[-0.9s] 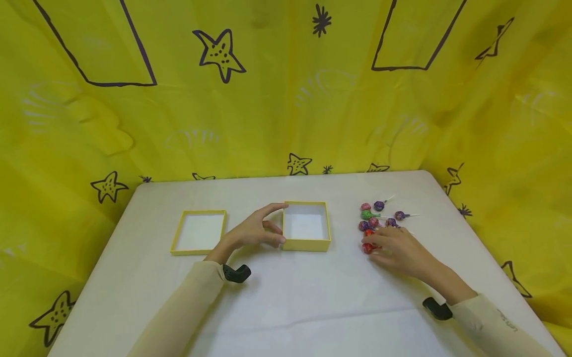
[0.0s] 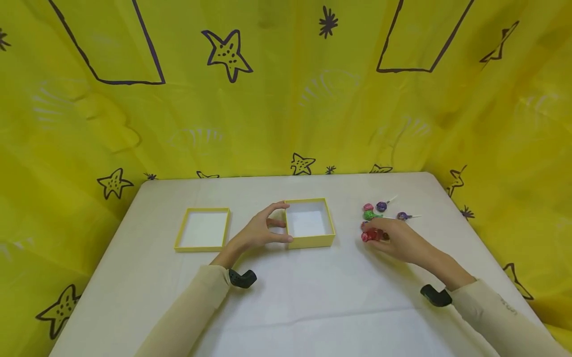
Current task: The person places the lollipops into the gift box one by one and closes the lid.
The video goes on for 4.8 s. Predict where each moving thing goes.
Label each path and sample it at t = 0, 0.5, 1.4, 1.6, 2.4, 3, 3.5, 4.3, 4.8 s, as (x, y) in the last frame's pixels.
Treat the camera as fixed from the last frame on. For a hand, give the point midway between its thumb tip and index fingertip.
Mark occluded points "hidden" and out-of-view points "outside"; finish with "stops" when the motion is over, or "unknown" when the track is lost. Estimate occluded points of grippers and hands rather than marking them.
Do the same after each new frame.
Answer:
pinkish-red lollipop: (366, 237) (352, 214) (312, 211) (311, 213) (299, 219) (298, 230) (299, 232) hidden hidden
right hand: (370, 240) (356, 218) (315, 214) (314, 217) (303, 223) (303, 233) (303, 236) (303, 232) (336, 207)

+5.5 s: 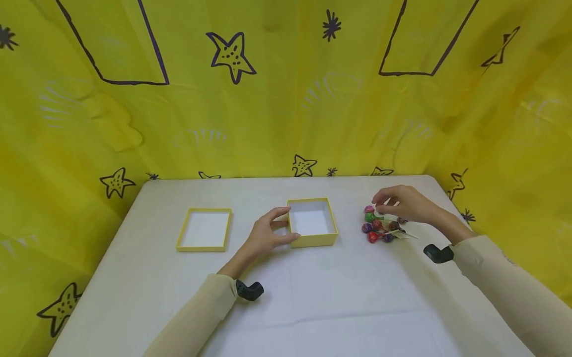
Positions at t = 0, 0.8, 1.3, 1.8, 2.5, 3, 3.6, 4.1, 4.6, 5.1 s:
purple lollipop: (402, 220) (402, 220) (402, 218) (403, 219) (403, 218) (404, 216) (402, 207) (392, 196) (375, 187) (345, 189)
right hand: (380, 209) (403, 216) (409, 221) (409, 221) (408, 220) (407, 219) (406, 209) (396, 201) (379, 191) (349, 192)

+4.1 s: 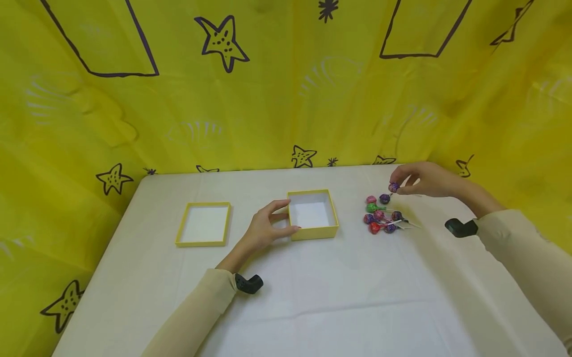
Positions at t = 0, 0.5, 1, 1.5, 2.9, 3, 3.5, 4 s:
purple lollipop: (394, 186) (376, 178) (345, 180) (316, 190) (296, 221) stops
right hand: (399, 190) (381, 181) (350, 183) (321, 193) (302, 223) stops

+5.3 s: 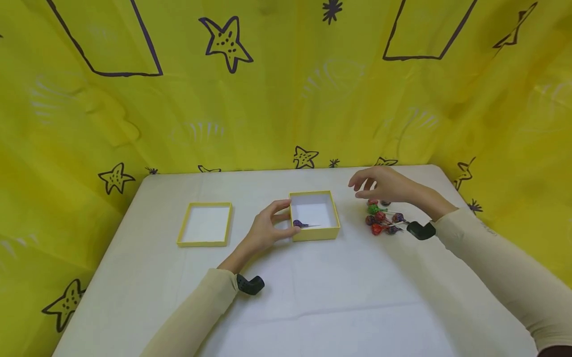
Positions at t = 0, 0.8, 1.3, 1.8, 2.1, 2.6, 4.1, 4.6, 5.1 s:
dark purple lollipop: (386, 202) (386, 202) (387, 199) (388, 200) (388, 199) (387, 200) (377, 182) (357, 177) (331, 181)
right hand: (357, 193) (385, 196) (390, 203) (391, 203) (392, 202) (392, 202) (381, 185) (362, 181) (335, 183)

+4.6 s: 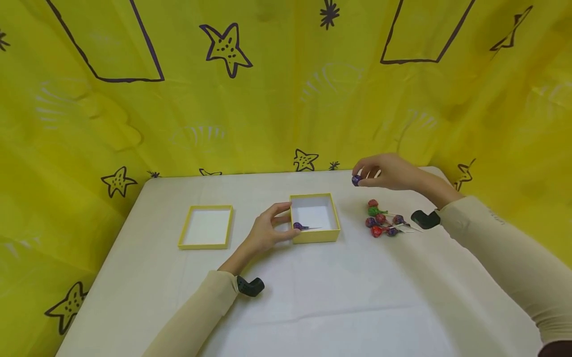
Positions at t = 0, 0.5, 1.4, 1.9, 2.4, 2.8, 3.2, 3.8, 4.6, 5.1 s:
dark purple lollipop: (356, 179) (330, 184) (301, 202) (299, 210) (297, 214) stops
right hand: (361, 183) (335, 185) (306, 205) (302, 213) (300, 217) (300, 219) (299, 219) (304, 214) (359, 201) (392, 209)

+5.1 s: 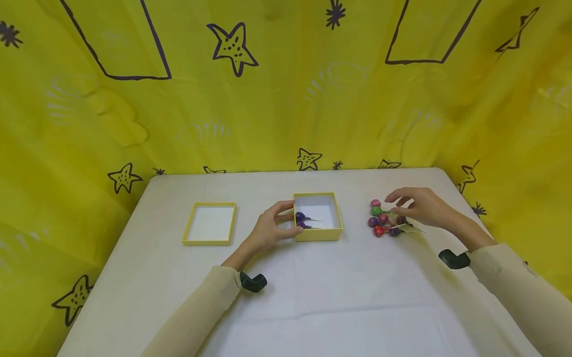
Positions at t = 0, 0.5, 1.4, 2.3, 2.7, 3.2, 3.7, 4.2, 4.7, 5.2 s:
purple lollipop: (400, 220) (400, 220) (401, 220) (401, 220) (406, 217) (410, 208) (399, 193) (370, 178) (344, 174) (320, 182)
right hand: (395, 208) (405, 211) (406, 222) (406, 223) (409, 221) (414, 212) (405, 196) (375, 181) (349, 176) (325, 184)

